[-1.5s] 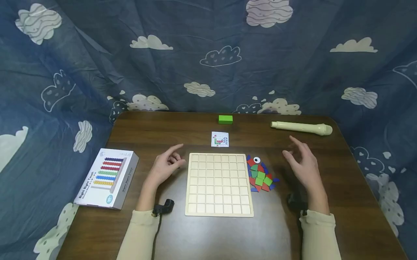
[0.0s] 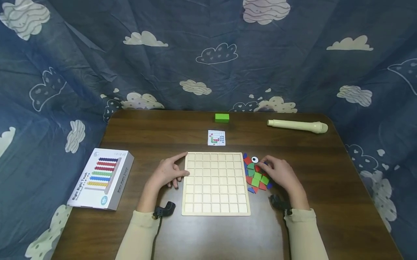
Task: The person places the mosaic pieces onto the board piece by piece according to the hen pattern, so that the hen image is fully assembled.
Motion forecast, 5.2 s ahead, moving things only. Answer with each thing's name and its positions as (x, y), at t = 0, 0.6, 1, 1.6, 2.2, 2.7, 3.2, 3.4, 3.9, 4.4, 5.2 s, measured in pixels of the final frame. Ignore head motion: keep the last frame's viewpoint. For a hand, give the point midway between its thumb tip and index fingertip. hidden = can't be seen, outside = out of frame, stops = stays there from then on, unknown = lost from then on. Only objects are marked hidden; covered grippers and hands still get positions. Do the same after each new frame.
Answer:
red quarter-circle tile: (257, 168) (257, 166) (257, 165) (254, 164) (256, 162) (255, 162) (220, 157) (202, 162) (199, 164) stops
right hand: (263, 165) (264, 167) (263, 164) (261, 164) (262, 160) (264, 161) (228, 158) (210, 161) (207, 163) (206, 163) (244, 149)

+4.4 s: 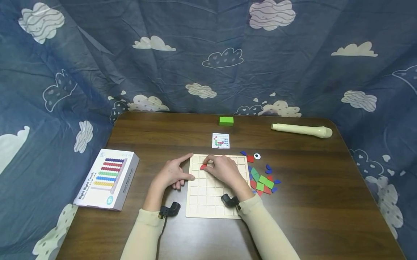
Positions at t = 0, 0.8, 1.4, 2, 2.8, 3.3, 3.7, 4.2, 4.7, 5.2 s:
round white eye tile: (257, 156) (257, 156) (257, 156) (258, 157) (204, 172) stops
right hand: (210, 165) (248, 151) (265, 157) (264, 158) (211, 172) (210, 172) (209, 172) (221, 167) (275, 168) (278, 178)

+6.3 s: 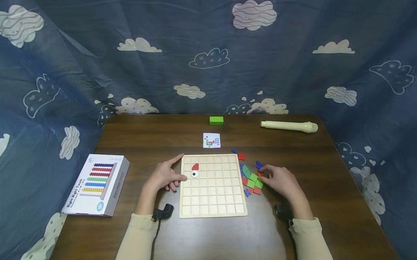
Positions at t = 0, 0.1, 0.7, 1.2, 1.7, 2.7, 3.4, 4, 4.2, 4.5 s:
red triangle tile: (260, 174) (260, 174) (263, 171) (252, 167) (192, 171) (187, 175) stops
right hand: (265, 175) (265, 174) (269, 171) (258, 167) (200, 170) (193, 172) (209, 166) (268, 178) (268, 183) (269, 182)

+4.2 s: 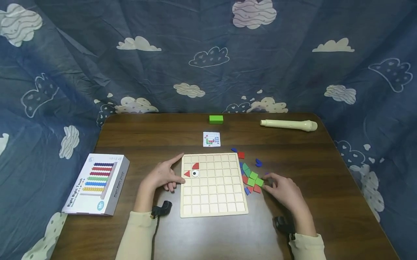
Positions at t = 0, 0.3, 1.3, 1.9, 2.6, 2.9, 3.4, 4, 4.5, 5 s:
light green square tile: (259, 182) (260, 179) (203, 179) (196, 181) stops
light green square tile: (253, 176) (253, 176) (253, 176) (253, 176) (253, 176) (253, 176) (253, 176) (254, 174) (254, 173) (242, 170)
right hand: (268, 182) (269, 181) (211, 178) (204, 180) (207, 178) (236, 170) (266, 173) (263, 174) (263, 173) (251, 171)

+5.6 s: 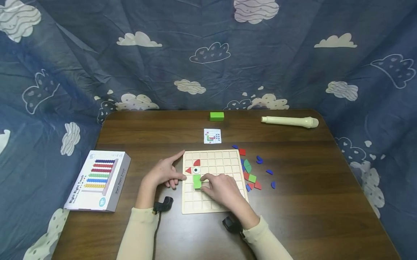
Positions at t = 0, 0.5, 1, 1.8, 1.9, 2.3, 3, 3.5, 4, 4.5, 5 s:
dark green quarter-circle tile: (249, 168) (249, 168) (249, 168) (249, 168) (249, 168) (248, 168) (253, 167) (252, 166) (257, 172) (260, 171) (218, 182)
right hand: (207, 184) (206, 185) (205, 185) (233, 169) (245, 166) (255, 166) (259, 167) (257, 165) (267, 167) (267, 170) (226, 183)

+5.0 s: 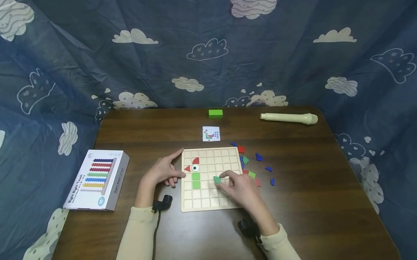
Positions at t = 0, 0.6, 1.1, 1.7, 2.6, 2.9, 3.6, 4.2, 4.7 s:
dark green quarter-circle tile: (217, 180) (198, 193) stops
right hand: (225, 180) (205, 192) (204, 192) (206, 178) (252, 159) (255, 158) (252, 160) (259, 174) (259, 172)

